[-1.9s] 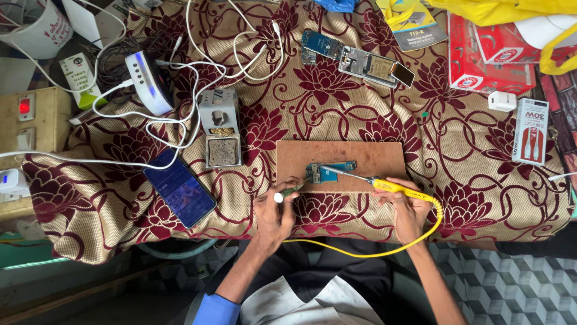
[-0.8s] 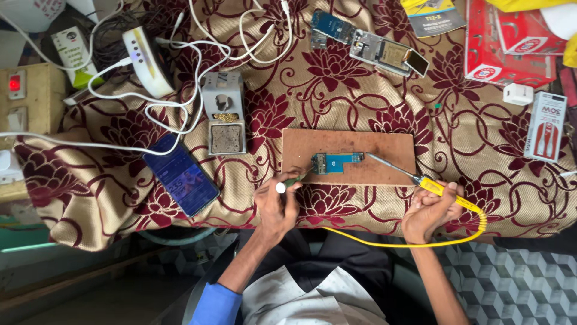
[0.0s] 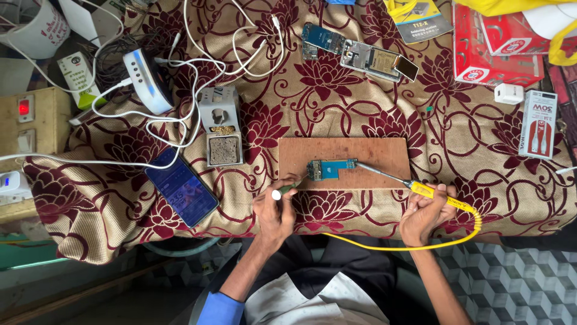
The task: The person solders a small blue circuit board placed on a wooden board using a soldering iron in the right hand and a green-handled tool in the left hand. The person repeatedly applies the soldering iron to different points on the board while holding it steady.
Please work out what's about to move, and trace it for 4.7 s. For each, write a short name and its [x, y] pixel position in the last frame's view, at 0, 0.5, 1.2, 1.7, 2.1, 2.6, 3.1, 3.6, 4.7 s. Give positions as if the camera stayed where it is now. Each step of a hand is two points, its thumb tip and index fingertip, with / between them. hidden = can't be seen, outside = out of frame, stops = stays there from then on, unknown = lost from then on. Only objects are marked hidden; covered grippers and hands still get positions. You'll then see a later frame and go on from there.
yellow soldering iron: [417, 187] [415, 187] [418, 182] [414, 183] [416, 183] [415, 181] [390, 183] [386, 185] [382, 179]
right hand: [442, 185]/[431, 195] [439, 185]/[430, 194] [447, 184]/[432, 188] [443, 181]/[427, 186] [445, 182]/[429, 189] [441, 180]/[427, 183] [414, 181]/[401, 183] [408, 181]/[398, 185] [405, 180]/[390, 179]

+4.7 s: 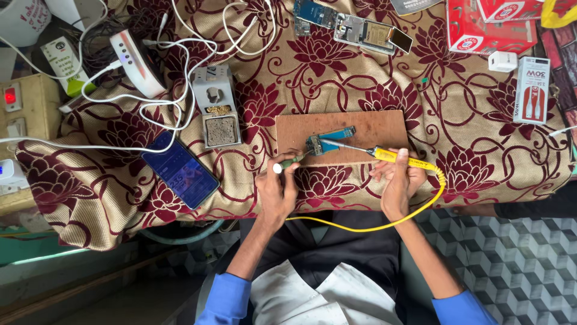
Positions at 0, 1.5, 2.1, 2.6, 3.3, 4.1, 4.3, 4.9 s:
yellow soldering iron: [381, 153] [401, 165] [406, 154] [404, 154] [410, 154] [406, 153] stops
green-handled screwdriver: [287, 163] [287, 167] [315, 177] [293, 173] [306, 132] [287, 146] [285, 146] [295, 147]
small blue circuit board: [329, 141] [329, 154] [326, 142] [329, 142] [346, 139] [335, 139] stops
left hand: [293, 161]/[291, 156] [289, 165]/[289, 162] [315, 176]/[320, 169] [296, 171]/[297, 165] [303, 137]/[306, 131] [287, 145]/[287, 139] [286, 145]/[288, 139] [293, 147]/[297, 139]
right hand: [404, 152]/[389, 153] [425, 155]/[418, 160] [436, 154]/[418, 155] [430, 154]/[418, 154] [440, 154]/[422, 154] [438, 155]/[418, 154] stops

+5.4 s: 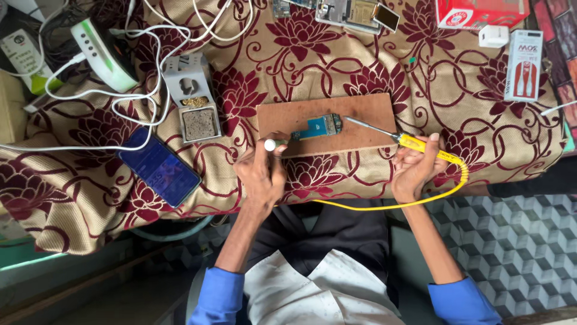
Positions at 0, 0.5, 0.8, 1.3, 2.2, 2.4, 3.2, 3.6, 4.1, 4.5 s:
yellow soldering iron: [406, 140] [400, 139] [399, 142] [400, 117] [400, 125] [396, 129] [388, 142] [387, 142] [402, 147] [394, 147]
green-handled screwdriver: [279, 143] [267, 148] [261, 148] [265, 147] [261, 146] [261, 144] [262, 144] [263, 143] [263, 148] [264, 155]
small blue circuit board: [318, 127] [318, 127] [318, 127] [315, 132] [316, 132] [315, 127] [311, 126] [311, 126] [318, 133] [312, 142]
left hand: [276, 148]/[279, 137] [269, 147]/[270, 140] [264, 147]/[266, 139] [267, 146]/[270, 142] [264, 145]/[268, 141] [263, 144]/[266, 139] [265, 143]/[267, 139] [265, 143]/[269, 138] [266, 148]/[268, 143] [265, 151]/[268, 143]
right hand: [438, 137]/[421, 142] [432, 135]/[410, 141] [423, 136]/[412, 142] [441, 93]/[423, 112] [420, 108]/[424, 128] [416, 124]/[413, 129] [407, 143]/[407, 134] [404, 139]/[404, 146] [425, 140]/[423, 150] [415, 138]/[413, 151]

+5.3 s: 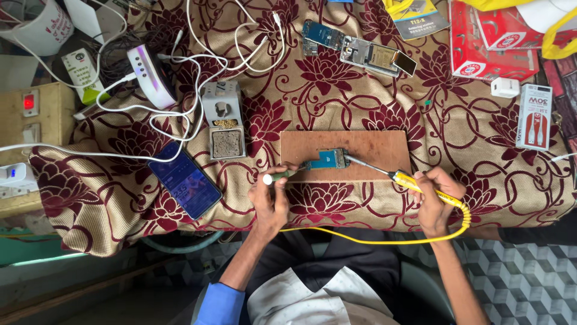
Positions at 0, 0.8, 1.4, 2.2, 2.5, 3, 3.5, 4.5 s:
yellow soldering iron: [400, 178] [397, 178] [397, 178] [397, 180] [400, 179] [399, 179] [410, 180] [423, 165]
green-handled screwdriver: [279, 175] [268, 168] [279, 169] [284, 166] [268, 165] [274, 166] stops
left hand: [282, 174]/[284, 168] [268, 166]/[273, 162] [278, 166]/[284, 165] [281, 169]/[286, 161] [270, 166]/[271, 161] [274, 169]/[275, 160] stops
right hand: [419, 174]/[418, 185] [416, 174]/[414, 184] [415, 174]/[414, 185] [417, 176]/[416, 187] [421, 176]/[419, 188] [420, 176]/[421, 188] [439, 181]/[436, 191] [458, 166]/[440, 164]

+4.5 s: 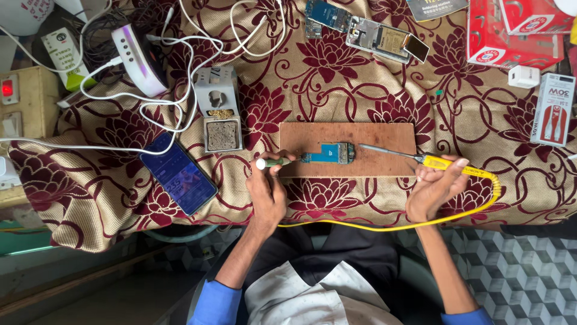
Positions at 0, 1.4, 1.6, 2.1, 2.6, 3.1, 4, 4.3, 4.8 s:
yellow soldering iron: [429, 161] [417, 173] [410, 165] [425, 166] [418, 164] stops
right hand: [467, 163]/[447, 159] [456, 172]/[442, 168] [436, 177]/[434, 167] [468, 172]/[447, 163] [463, 169]/[441, 159] [461, 175]/[437, 163] [459, 177]/[442, 164] [460, 175]/[441, 163] [463, 175]/[438, 166]

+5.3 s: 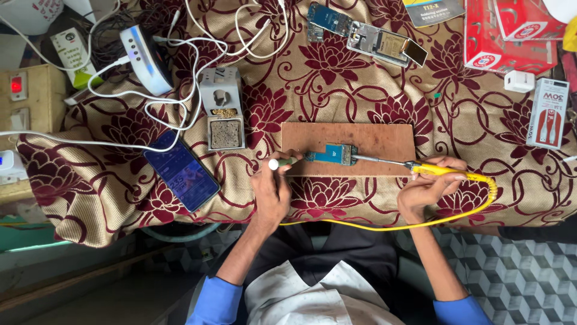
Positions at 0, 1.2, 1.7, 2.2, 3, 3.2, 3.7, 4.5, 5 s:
yellow soldering iron: [419, 168] [418, 156] [415, 172] [426, 155] [421, 162] stops
right hand: [466, 177]/[444, 163] [456, 137]/[441, 161] [459, 174]/[437, 174] [471, 162]/[441, 159] [465, 152]/[445, 163] [462, 147]/[441, 157] [467, 155]/[445, 161] [467, 162]/[441, 166] [466, 164]/[441, 163]

